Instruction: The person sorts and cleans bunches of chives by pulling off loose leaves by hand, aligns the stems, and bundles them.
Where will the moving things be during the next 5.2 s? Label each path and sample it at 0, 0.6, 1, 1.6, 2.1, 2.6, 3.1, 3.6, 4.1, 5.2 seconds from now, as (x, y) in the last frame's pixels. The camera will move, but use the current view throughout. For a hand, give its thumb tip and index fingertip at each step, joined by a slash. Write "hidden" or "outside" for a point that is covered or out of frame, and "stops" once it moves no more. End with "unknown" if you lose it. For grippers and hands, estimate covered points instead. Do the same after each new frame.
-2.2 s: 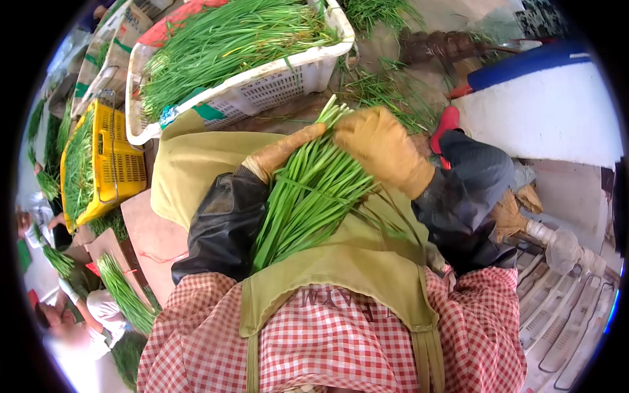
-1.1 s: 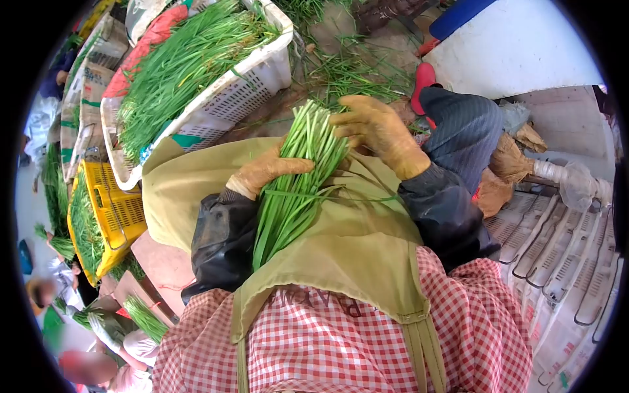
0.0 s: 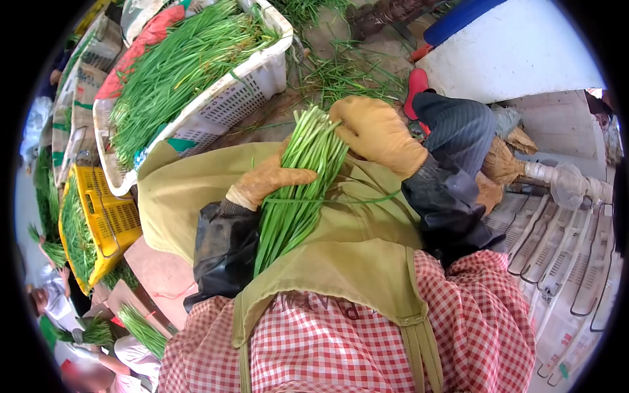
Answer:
bunch of green chives: (300, 182) (288, 180) (300, 183) outside outside (192, 82) (211, 84) (211, 91) (216, 92) (213, 86)
left hand: (312, 175)/(317, 144) (299, 171)/(306, 152) (313, 180)/(322, 163) (244, 63)/(237, 17) (295, 133)/(298, 120) (219, 127)/(244, 110) (252, 124)/(266, 120) (260, 121)/(275, 119) (260, 121)/(276, 122) (261, 117)/(270, 119)
right hand: (344, 126)/(345, 110) (316, 101)/(291, 84) (304, 115)/(291, 106) outside unknown

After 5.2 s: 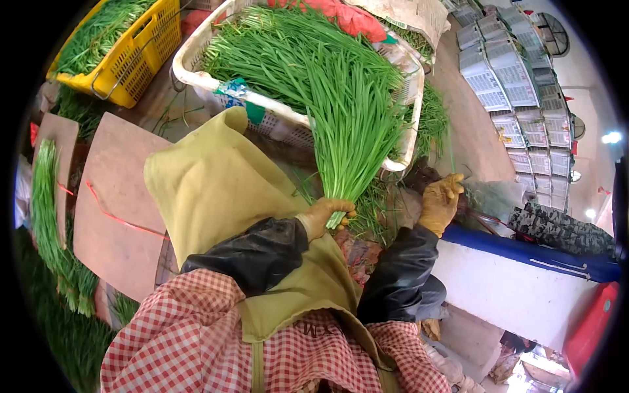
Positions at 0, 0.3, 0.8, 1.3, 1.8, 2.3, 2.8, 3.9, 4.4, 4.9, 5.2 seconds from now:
bunch of green chives: (352, 142) (344, 142) (354, 148) (402, 168) (266, 180) (285, 195) (293, 217) (422, 214) (314, 269) (321, 280) (317, 285)
left hand: (352, 205)/(352, 210) (352, 206)/(352, 210) (350, 208)/(351, 213) (325, 169)/(332, 154) (152, 206)/(161, 163) (166, 209)/(196, 180) (195, 185)/(251, 174) (457, 200)/(445, 189) (323, 282)/(317, 268) (328, 268)/(336, 273) (323, 279)/(332, 275)
right hand: (460, 183)/(461, 175) (369, 121)/(376, 117) (416, 140)/(412, 137) (364, 204)/(360, 191) (392, 232)/(395, 232) (435, 209)/(434, 198) (387, 132)/(351, 80) (488, 189)/(467, 153) (378, 249)/(339, 227) (397, 275)/(407, 264) (371, 269)/(364, 266)

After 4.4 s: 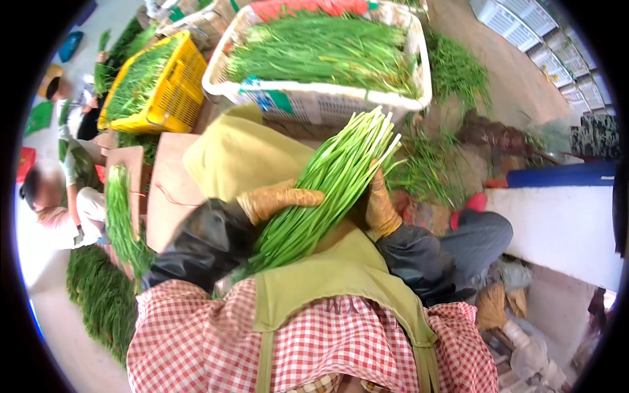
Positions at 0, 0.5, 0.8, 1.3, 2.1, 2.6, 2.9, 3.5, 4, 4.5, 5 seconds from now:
bunch of green chives: (319, 192) (333, 207) (326, 208) (348, 200) (352, 194) (345, 193) (344, 194) (347, 191) (351, 196) (311, 186) (272, 158)
left hand: (320, 197)/(329, 197) (331, 187)/(352, 201) (321, 195)/(346, 202) (334, 215)/(351, 202) (329, 215)/(345, 196) (329, 214)/(343, 200) (326, 208)/(342, 198) (324, 209)/(343, 200) (346, 197)/(353, 160) (285, 110)/(349, 143) (245, 134)/(302, 140)
right hand: (380, 161)/(346, 154) (401, 179)/(399, 157) (357, 168)/(350, 167) (465, 116)/(469, 102) (494, 133)/(498, 133) (401, 172)/(406, 170) (413, 138)/(417, 135) (427, 159)/(388, 136) (402, 131)/(381, 117) (386, 78)/(344, 45) (367, 92)/(342, 121)

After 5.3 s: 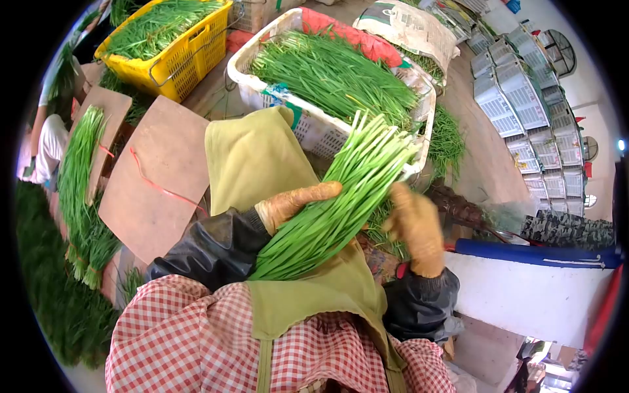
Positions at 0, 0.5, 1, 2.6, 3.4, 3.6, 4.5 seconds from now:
bunch of green chives: (329, 206) (335, 220) (336, 220) (110, 208) (138, 216) (135, 185) (135, 185)
left hand: (334, 184)/(360, 206) (332, 174)/(356, 184) (338, 181)/(367, 204) (105, 205)/(101, 184) (144, 214)/(122, 171) (160, 161)/(144, 119) (373, 74)/(383, 62)
right hand: (392, 186)/(383, 196) (384, 188)/(381, 179) (388, 173)/(387, 169) (159, 209)/(167, 209) (377, 191)/(370, 192) (318, 203)/(314, 201) (422, 152)/(422, 146)

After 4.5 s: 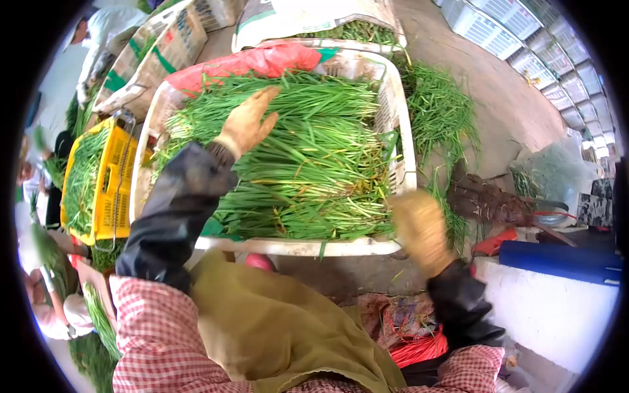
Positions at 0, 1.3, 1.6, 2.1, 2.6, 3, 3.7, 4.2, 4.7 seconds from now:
bunch of green chives: (314, 100) (285, 66) (306, 89) (240, 6) (393, 349) (375, 346) (408, 376) (462, 327) (431, 285)
left hand: (272, 118)/(275, 88) (271, 97)/(274, 84) (284, 123)/(276, 68) outside unknown
right hand: (401, 211)/(398, 201) (376, 93)/(353, 88) (374, 59)/(334, 49) unknown

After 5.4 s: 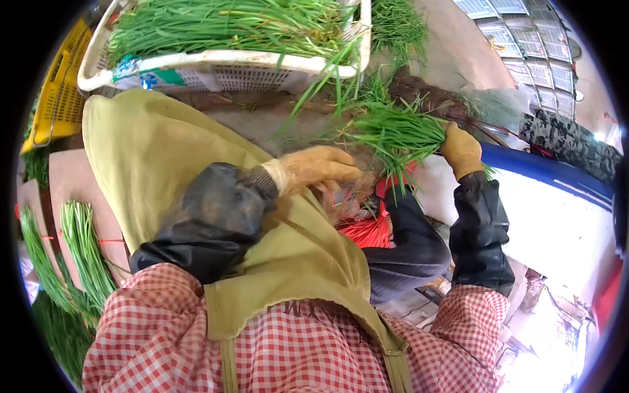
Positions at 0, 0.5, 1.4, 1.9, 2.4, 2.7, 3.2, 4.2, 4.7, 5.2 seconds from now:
bunch of green chives: (398, 133) (324, 157) (398, 193) (368, 129) (327, 112) (323, 118) (236, 135) (191, 158) (203, 141) (254, 164)
handful of loose chive leaves: hidden hidden hidden (362, 190) (347, 186) (332, 205) (300, 225) (361, 158) hidden hidden
left hand: (355, 172)/(349, 164) (344, 169)/(346, 177) (366, 240)/(349, 232) (291, 189)/(291, 163) (242, 115)/(282, 64) (210, 114)/(299, 68) (140, 162)/(200, 111) (115, 204)/(151, 160) (140, 200)/(130, 162) (158, 228)/(163, 187)
right hand: (446, 139)/(446, 132) (337, 193)/(344, 186) (405, 164)/(400, 157) (411, 169)/(376, 159) (364, 162)/(347, 163) (369, 157)/(343, 163) (326, 180)/(294, 183) (370, 114)/(353, 116) (321, 121)/(321, 126) (377, 104)/(357, 103)

